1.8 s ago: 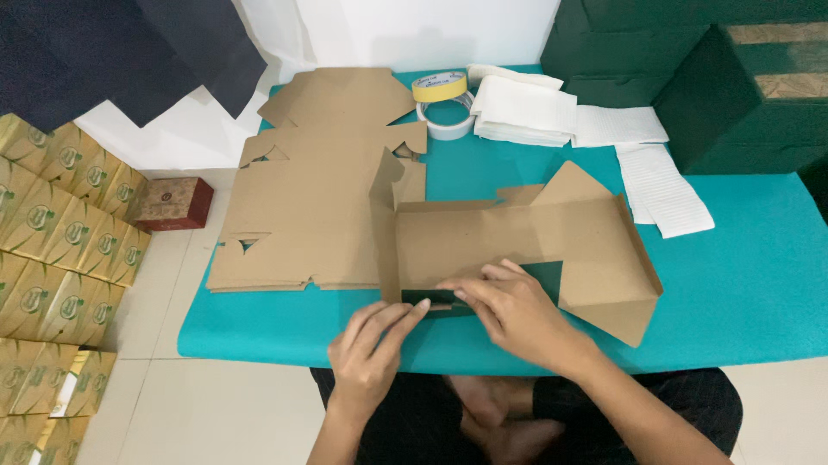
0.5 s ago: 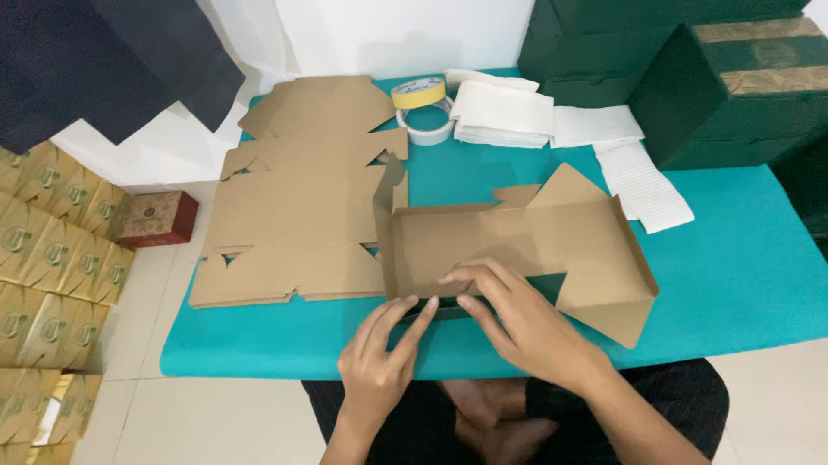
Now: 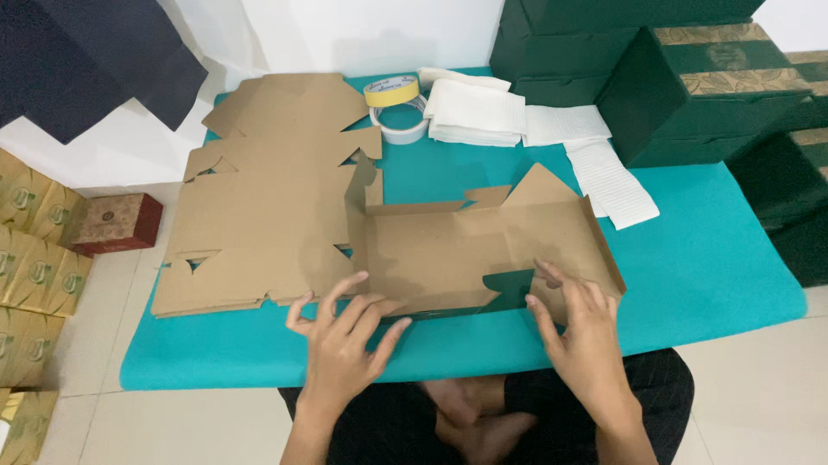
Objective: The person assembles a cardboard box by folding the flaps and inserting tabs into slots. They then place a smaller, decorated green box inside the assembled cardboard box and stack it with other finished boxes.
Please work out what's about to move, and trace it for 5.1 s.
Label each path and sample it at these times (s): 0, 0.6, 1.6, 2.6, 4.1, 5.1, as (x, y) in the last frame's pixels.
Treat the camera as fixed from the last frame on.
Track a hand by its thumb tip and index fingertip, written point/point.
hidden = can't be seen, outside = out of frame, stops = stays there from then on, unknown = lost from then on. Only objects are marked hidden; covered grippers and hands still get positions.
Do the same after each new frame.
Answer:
green and brown cardboard box: (472, 256) (478, 252) (486, 256) (483, 248) (480, 250) (485, 237)
left hand: (405, 315)/(396, 314) (416, 317)/(415, 315) (440, 325)/(426, 321) (449, 323)/(431, 330) (438, 320)/(429, 300) (341, 335)/(345, 305)
right hand: (530, 303)/(538, 268) (505, 301)/(498, 296) (503, 298)/(506, 294) (496, 299)/(490, 308) (482, 341)/(481, 292) (537, 283)/(527, 277)

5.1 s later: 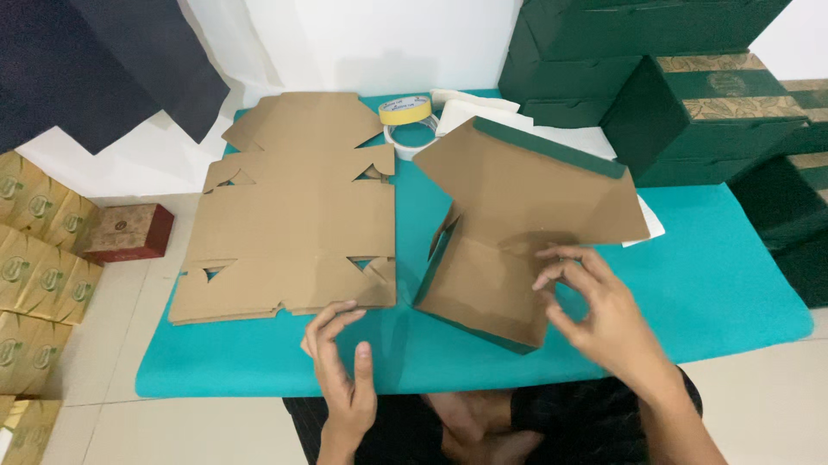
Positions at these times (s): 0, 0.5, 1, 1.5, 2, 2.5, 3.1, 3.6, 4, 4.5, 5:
green and brown cardboard box: (498, 252) (499, 257) (514, 259) (496, 252) (501, 251) (502, 252) (502, 248) (506, 244) (516, 241) stops
left hand: (358, 344)/(361, 315) (385, 353)/(391, 331) (530, 370)/(540, 350) (476, 301)/(471, 275) (489, 308)/(476, 309) (494, 311)/(482, 311) (494, 306)/(486, 307) (495, 303)/(499, 301) (508, 303)/(510, 301) (487, 301)/(483, 290) (495, 301)/(490, 295)
right hand: (549, 298)/(540, 291) (538, 213)/(508, 219) (620, 359)/(582, 352) (563, 345)/(556, 337) (573, 306)/(575, 302) (562, 310)/(554, 302) (558, 307)/(553, 305) (554, 303)/(549, 298) (560, 303)/(554, 300) (577, 315)/(580, 310) (566, 306)/(562, 301)

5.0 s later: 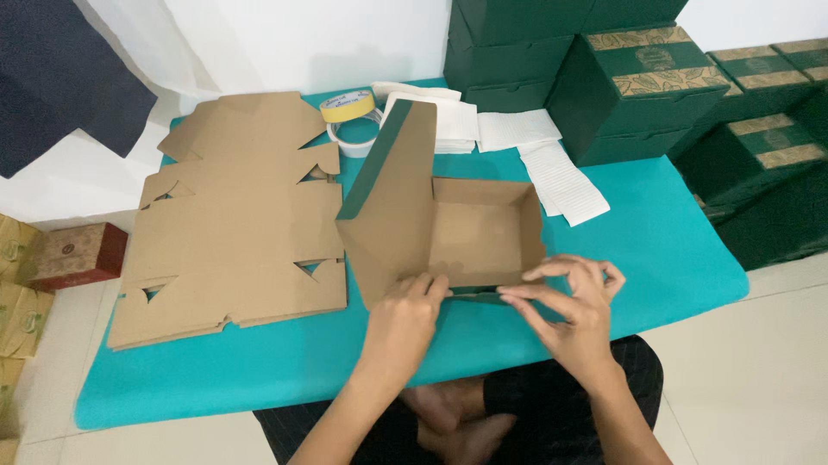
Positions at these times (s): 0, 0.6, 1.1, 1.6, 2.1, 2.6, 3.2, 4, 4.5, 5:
left hand: (445, 294)/(440, 288) (427, 341)/(435, 320) (426, 310)/(425, 309) (435, 307)/(436, 292) (440, 301)/(442, 273) (433, 297)/(446, 271) (438, 300)/(445, 277) (436, 290)/(442, 277) (439, 289)/(450, 282) (437, 288)/(443, 278)
right hand: (507, 293)/(502, 289) (515, 295)/(506, 284) (486, 302)/(495, 307) (480, 306)/(482, 305) (480, 306)/(480, 307) (479, 307)/(473, 307) (482, 302)/(479, 307) (480, 308)/(477, 300) (477, 306)/(474, 305) (472, 309)/(471, 294)

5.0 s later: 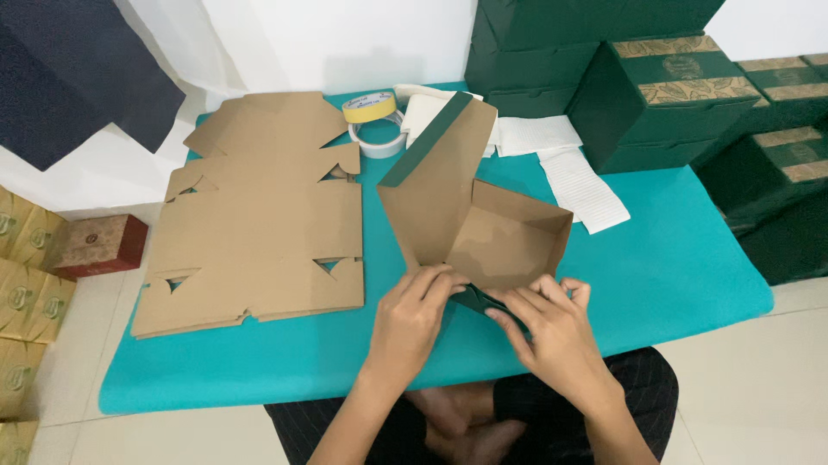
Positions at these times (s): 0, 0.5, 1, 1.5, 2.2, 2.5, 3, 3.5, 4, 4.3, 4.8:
green and brown cardboard box: (484, 236) (488, 238) (493, 241) (496, 248) (460, 237) (462, 220) (462, 220) (462, 220) (462, 220) (462, 220) (471, 228)
white folded paper napkin: (589, 191) (589, 191) (589, 191) (589, 191) (589, 191) (589, 191) (583, 187) (582, 224) (454, 248) (454, 232) (456, 215)
left hand: (457, 290)/(463, 280) (465, 284)/(470, 283) (459, 304)/(486, 281) (490, 345)/(454, 291) (422, 294)/(396, 255) (389, 316)/(366, 278) (333, 257)/(316, 237) (326, 247)/(310, 223) (334, 257)/(318, 235) (361, 212)/(344, 181) (378, 216)/(380, 194)
right hand: (491, 312)/(490, 297) (493, 319)/(492, 303) (490, 313)/(499, 307) (592, 229)/(594, 194) (530, 288)/(523, 249) (597, 216)/(592, 200) (580, 214)/(622, 188) (608, 244)/(608, 243) (481, 247)/(478, 229) (475, 238)/(473, 201) (566, 187)/(576, 176)

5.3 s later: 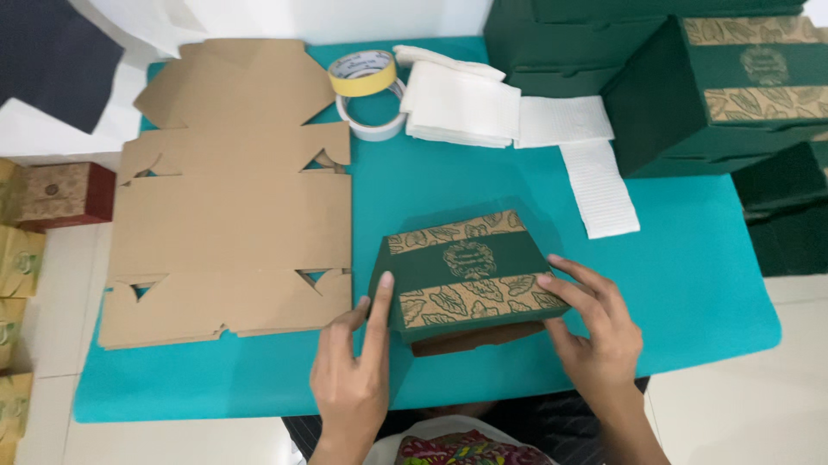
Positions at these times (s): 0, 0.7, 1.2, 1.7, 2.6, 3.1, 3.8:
left hand: (373, 314)/(383, 283) (396, 316)/(398, 290) (405, 325)/(404, 290) (387, 310)/(390, 267) (424, 359)/(404, 286) (412, 348)/(405, 285) (412, 345)/(428, 310)
right hand: (553, 301)/(544, 280) (544, 303)/(536, 277) (555, 305)/(549, 272) (559, 306)/(547, 276) (543, 334)/(530, 280) (565, 334)/(530, 288) (546, 333)/(518, 303)

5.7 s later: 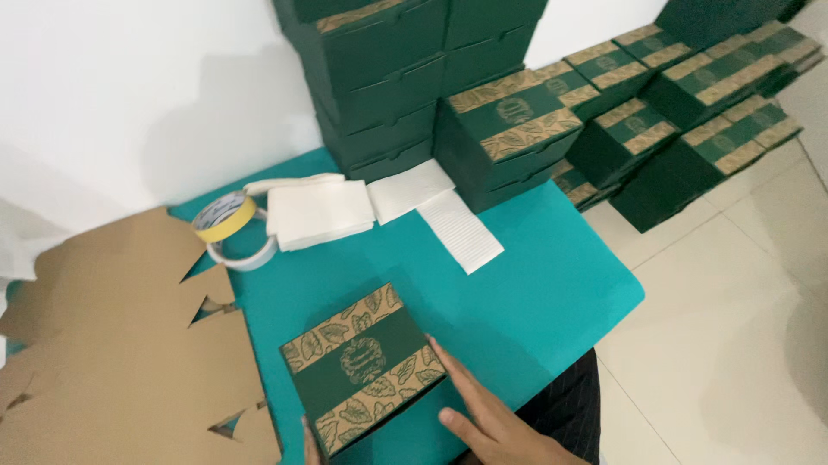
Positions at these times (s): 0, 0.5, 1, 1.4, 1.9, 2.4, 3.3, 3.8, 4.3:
green and brown cardboard box: (364, 364) (478, 231) (561, 80) (545, 83) stops
flat brown cardboard box blank: (123, 355) (123, 355) (123, 355) (123, 355) (123, 355) (123, 355) (131, 406) (119, 406) (125, 398)
right hand: (440, 399)/(432, 341) (570, 300)/(560, 234) (650, 90)/(623, 74) (621, 83)/(601, 71) (635, 93)/(624, 72) (505, 299)/(498, 297) (420, 359)/(420, 355) (421, 368)/(426, 356) (218, 335)/(218, 336)

